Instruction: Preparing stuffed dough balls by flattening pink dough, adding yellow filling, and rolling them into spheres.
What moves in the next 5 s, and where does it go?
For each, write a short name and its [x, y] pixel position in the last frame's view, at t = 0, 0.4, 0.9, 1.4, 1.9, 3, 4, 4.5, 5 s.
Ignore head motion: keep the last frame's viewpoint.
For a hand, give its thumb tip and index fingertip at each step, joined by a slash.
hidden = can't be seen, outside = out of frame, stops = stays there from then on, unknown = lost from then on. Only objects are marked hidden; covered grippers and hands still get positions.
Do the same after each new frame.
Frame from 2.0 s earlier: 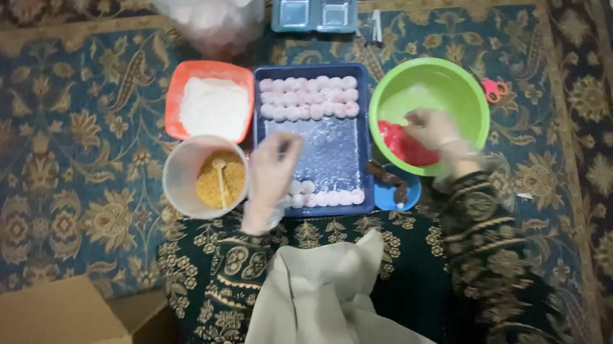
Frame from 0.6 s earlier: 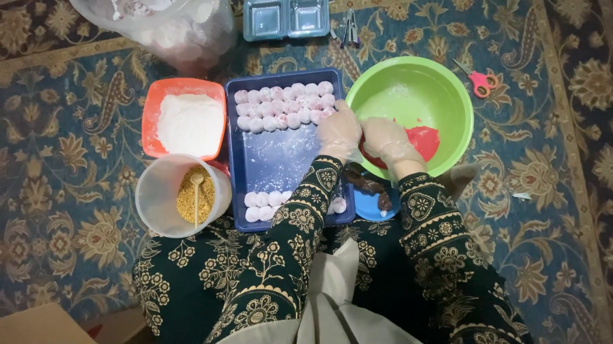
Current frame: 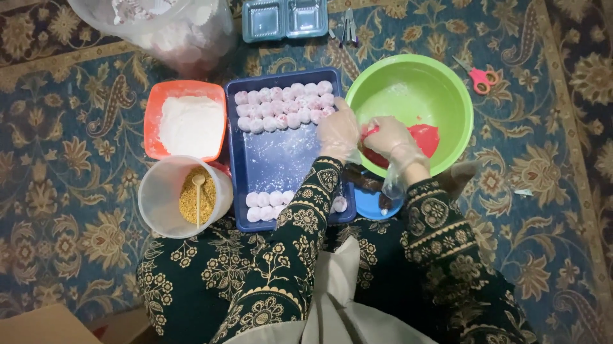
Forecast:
pink dough piece: [371, 131] [417, 101] [322, 154] [291, 182] [293, 170] [282, 168] [267, 150] [280, 165] [281, 169]
left hand: [348, 119]/[335, 105] [357, 122]/[341, 104] [331, 161]/[330, 147] [300, 194]/[293, 171] [288, 175]/[296, 165] [283, 174]/[283, 163] [259, 145]/[267, 143] [281, 161]/[283, 158] [286, 166]/[288, 158]
right hand: [370, 145]/[368, 142] [410, 113]/[425, 87] [315, 162]/[337, 127] [278, 190]/[284, 173] [302, 160]/[301, 149] [299, 169]/[300, 169] [370, 114]/[381, 107] [310, 148]/[310, 128] [283, 167]/[286, 162]

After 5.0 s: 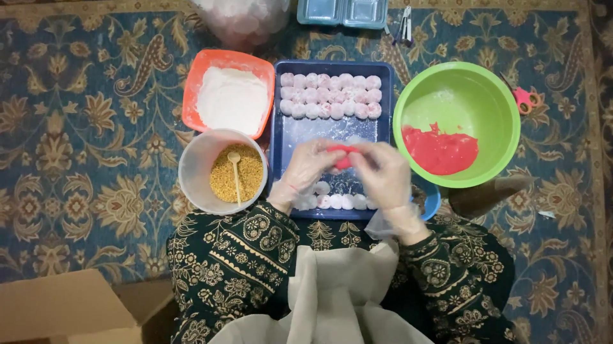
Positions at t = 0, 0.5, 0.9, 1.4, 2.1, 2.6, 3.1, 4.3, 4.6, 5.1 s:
pink dough piece: [342, 156] [344, 152] [345, 151] [337, 143] [288, 149] [172, 173] [165, 171] [186, 174] [185, 176] [197, 176]
small wooden spoon: [236, 176] [236, 176] [236, 176] [236, 176] [236, 176] [235, 158] hidden [224, 178] [207, 201] [207, 180]
left hand: [348, 153]/[346, 146] [350, 163]/[342, 147] [353, 159]/[349, 145] [336, 139]/[336, 138] [265, 146]/[271, 140] [173, 182]/[166, 165] [167, 181]/[159, 167] [189, 194]/[180, 165] [188, 193]/[178, 165] [199, 197]/[198, 165]
right hand: [348, 154]/[351, 150] [345, 155]/[354, 143] [348, 154]/[355, 143] [363, 147]/[364, 124] [297, 133]/[295, 124] [235, 177]/[240, 177] [228, 185]/[232, 184] [240, 181]/[246, 185] [228, 198]/[227, 199] [240, 185]/[232, 181]

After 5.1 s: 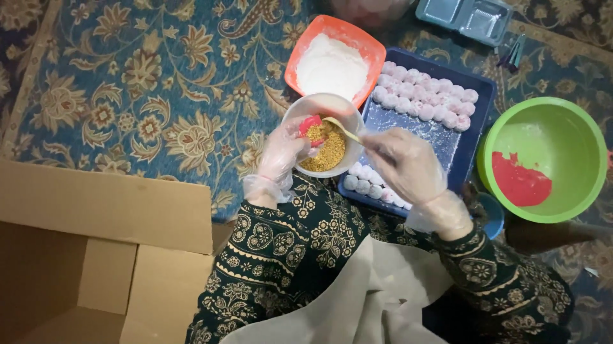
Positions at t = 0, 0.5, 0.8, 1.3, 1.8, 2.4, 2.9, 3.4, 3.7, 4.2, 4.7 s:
pink dough piece: [312, 130] [324, 136] [328, 134] [329, 135] [327, 125] [327, 127] [324, 135] [322, 129] [319, 133] [324, 139] [321, 131]
small wooden spoon: [349, 134] [332, 151] [322, 161] stops
left hand: [309, 150]/[314, 119] [323, 153]/[329, 123] [328, 150]/[333, 125] [325, 145]/[323, 125] [323, 121]/[336, 131] [321, 124]/[314, 124] [320, 121]/[324, 126] [324, 122]/[318, 122] [319, 121]/[325, 124] [326, 127]/[322, 129] [321, 123]/[325, 120]
right hand: [368, 149]/[359, 143] [328, 164]/[333, 126] [319, 143]/[330, 123] [319, 148]/[325, 123] [309, 143]/[324, 120] [320, 122]/[327, 114] [325, 127]/[323, 121] [311, 144]/[317, 114] [321, 127]/[317, 117] [325, 131]/[322, 124] [326, 123]/[316, 118]

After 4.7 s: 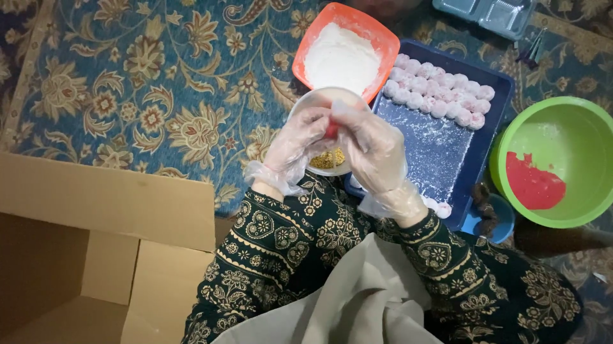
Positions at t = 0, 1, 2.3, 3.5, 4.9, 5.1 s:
pink dough piece: [331, 128] [377, 69] [360, 81] hidden [422, 182] [422, 182]
left hand: [332, 119]/[335, 116] [351, 59]/[342, 50] [318, 39]/[329, 42] [312, 32]/[323, 35] [446, 97]/[443, 105] [516, 134]/[510, 135]
right hand: [339, 121]/[329, 116] [394, 39]/[380, 51] [358, 89]/[347, 91] [345, 70]/[344, 61] [514, 169]/[510, 152] [547, 164]/[543, 150]

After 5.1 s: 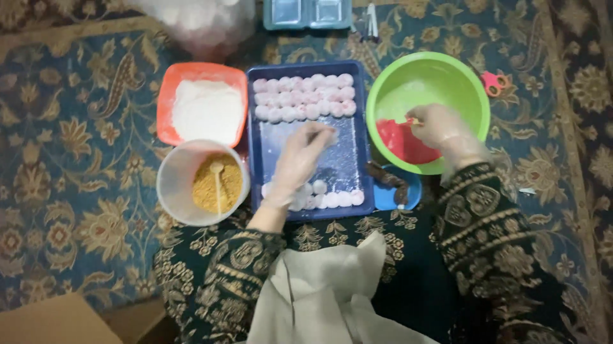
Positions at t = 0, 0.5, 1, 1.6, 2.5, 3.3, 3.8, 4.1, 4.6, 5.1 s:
pink dough piece: hidden hidden hidden [429, 103] [336, 162] [326, 162] [325, 164] [325, 166] [321, 157] [329, 157]
left hand: [333, 129]/[336, 128] [391, 97]/[385, 86] [383, 97]/[379, 87] [411, 74]/[411, 81] [330, 149]/[331, 150] [332, 163]/[336, 154] [330, 164]/[340, 152] [323, 169]/[324, 138] [320, 150]/[328, 144] [325, 153]/[323, 149]
right hand: [413, 125]/[407, 113] [402, 136]/[391, 126] [402, 140]/[390, 137] [436, 103]/[424, 94] [351, 160]/[348, 152] [334, 161]/[335, 151] [330, 166]/[335, 141] [321, 171]/[319, 160] [339, 155]/[338, 143] [333, 157]/[340, 133]

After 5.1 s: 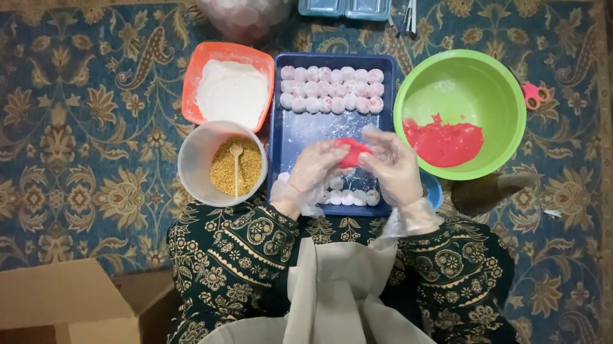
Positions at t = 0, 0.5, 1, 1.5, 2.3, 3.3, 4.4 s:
pink dough piece: [352, 153] [349, 160] [350, 152] [357, 145] [346, 160] [347, 164] [172, 160]
small wooden spoon: [236, 167] [236, 167] [236, 167] [236, 167] [236, 167] [236, 167] [219, 170]
left hand: [349, 149]/[347, 144] [353, 149]/[351, 151] [355, 156]/[352, 150] [359, 148]/[361, 139] [353, 154]/[349, 153] [348, 174]/[351, 163] [173, 165]/[170, 151]
right hand: [357, 153]/[368, 130] [359, 155]/[362, 152] [350, 159]/[359, 148] [356, 152]/[367, 136] [350, 157]/[355, 149] [363, 150]/[365, 143] [240, 164]/[242, 169]

